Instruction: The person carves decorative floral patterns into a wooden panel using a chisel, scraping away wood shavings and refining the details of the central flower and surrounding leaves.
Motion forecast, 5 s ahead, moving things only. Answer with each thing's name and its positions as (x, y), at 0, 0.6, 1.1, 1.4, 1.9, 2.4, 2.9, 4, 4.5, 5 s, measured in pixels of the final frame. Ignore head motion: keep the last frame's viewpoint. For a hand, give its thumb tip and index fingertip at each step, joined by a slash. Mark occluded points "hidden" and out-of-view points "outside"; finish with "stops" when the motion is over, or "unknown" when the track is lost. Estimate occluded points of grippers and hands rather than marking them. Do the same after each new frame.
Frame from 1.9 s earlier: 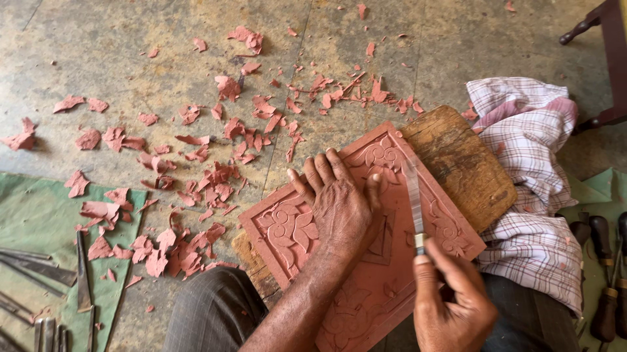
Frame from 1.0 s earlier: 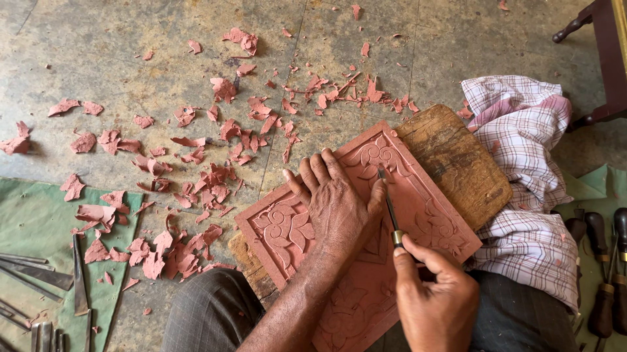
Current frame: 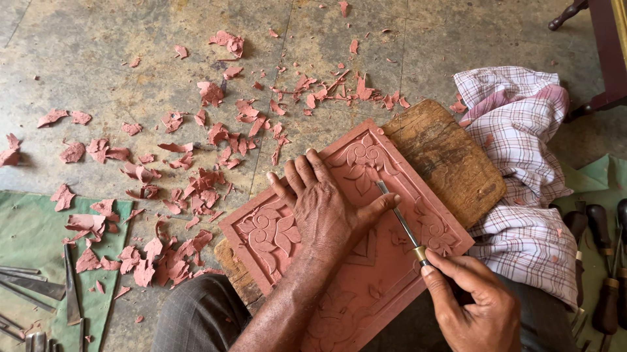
chisel with dark handle and brass ferrule: (417, 248) (417, 244) (411, 235) (416, 238) (434, 232) (425, 240) (411, 236) (424, 238) (416, 238) (398, 232)
left hand: (397, 206)/(304, 152) (395, 199)/(306, 151) (388, 191)/(304, 152) (390, 195)/(304, 152) (352, 174)/(304, 153) (391, 200)/(303, 151) (384, 191)/(304, 151) (391, 196)/(304, 150) (384, 194)/(304, 151) (377, 183)/(303, 150)
right hand: (429, 271)/(428, 254) (427, 263)/(426, 249) (418, 251)/(420, 236) (426, 257)/(426, 244) (439, 257)/(439, 243) (440, 261)/(437, 248) (419, 254)/(420, 241) (442, 259)/(437, 246) (428, 257)/(428, 247) (405, 249)/(409, 235)

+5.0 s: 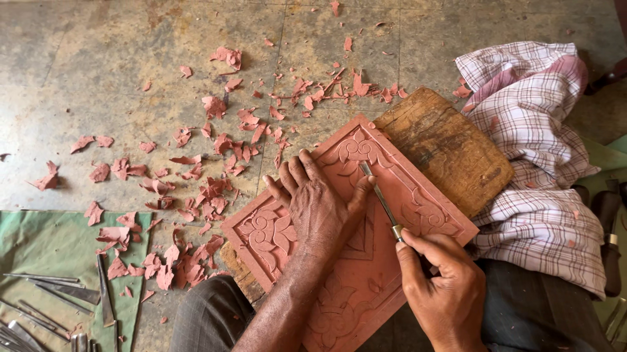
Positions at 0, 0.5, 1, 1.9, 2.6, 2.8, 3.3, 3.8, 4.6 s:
chisel with dark handle and brass ferrule: (396, 228) (419, 232) (393, 230) (407, 231) (407, 236) (409, 234) (391, 231) (441, 234) (412, 235)
left hand: (373, 178)/(297, 152) (378, 188)/(300, 153) (369, 176)/(298, 152) (371, 178)/(300, 151) (373, 186)/(302, 153) (382, 195)/(301, 150) (374, 188)/(302, 151) (363, 191)/(299, 146) (328, 191)/(282, 176)
right hand: (403, 245)/(407, 230) (435, 254)/(432, 243) (398, 246)/(401, 234) (419, 251)/(418, 240) (420, 256)/(419, 241) (422, 255)/(420, 239) (399, 248)/(399, 236) (450, 258)/(450, 244) (417, 269)/(422, 243)

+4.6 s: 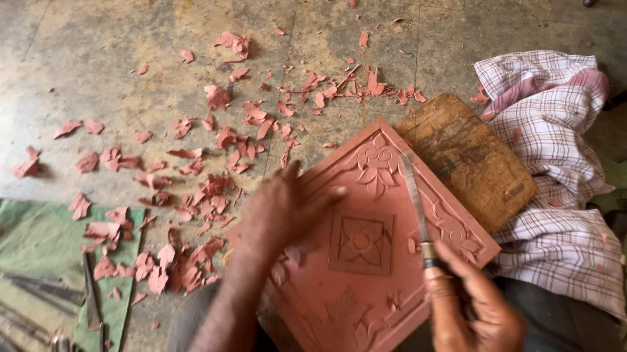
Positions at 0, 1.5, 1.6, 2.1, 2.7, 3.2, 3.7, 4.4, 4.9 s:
red carved floral panel: (362, 242) (401, 288) stops
chisel with dark handle and brass ferrule: (426, 244) (413, 314) (414, 314) (417, 300) (414, 318) (413, 317) (413, 320) (413, 317) (421, 307)
left hand: (341, 194)/(291, 175) (370, 262)/(330, 207) (372, 260)/(331, 207) (368, 258)/(332, 212) (371, 268)/(332, 208) (368, 262)/(334, 210) (367, 264)/(332, 209) stops
right hand: (431, 279)/(437, 253) (426, 344)/(427, 320) (424, 342)/(425, 318) (436, 328)/(431, 303) outside/(426, 324) (433, 351)/(426, 321) (423, 341)/(423, 319) (426, 339)/(424, 316) (434, 340)/(432, 307)

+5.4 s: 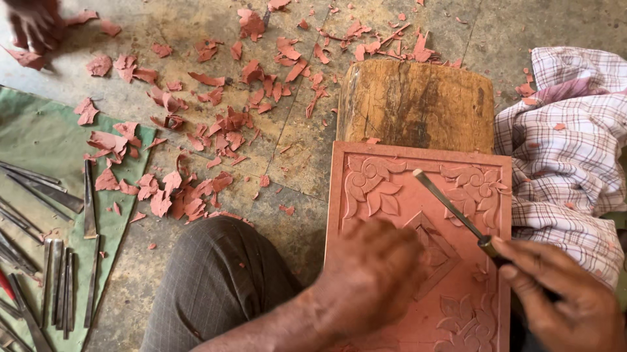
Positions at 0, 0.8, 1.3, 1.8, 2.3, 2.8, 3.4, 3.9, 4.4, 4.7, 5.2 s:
chisel with dark handle and brass ferrule: (484, 242) (483, 213) (465, 212) (472, 216) (492, 226) (418, 272) (424, 272) (486, 261) (487, 272) (490, 273) (520, 265)
left hand: (418, 267)/(416, 238) (424, 262)/(423, 209) (423, 261)/(419, 207) (423, 259)/(418, 207) (408, 240)/(399, 235) (404, 237)/(394, 240) (399, 247)/(389, 253) (402, 259)/(389, 268) (410, 277)/(394, 277) (365, 192)/(336, 148) (338, 170)/(333, 148)
right hand: (505, 273)/(498, 243) (509, 224)/(492, 214) (491, 229)/(481, 215) (495, 229)/(485, 215) (509, 249)/(502, 224) (428, 294)/(432, 274) (438, 296)/(442, 278) (489, 288)/(493, 262) (494, 290)/(503, 274) (482, 295)/(494, 280) (508, 279)/(510, 275)

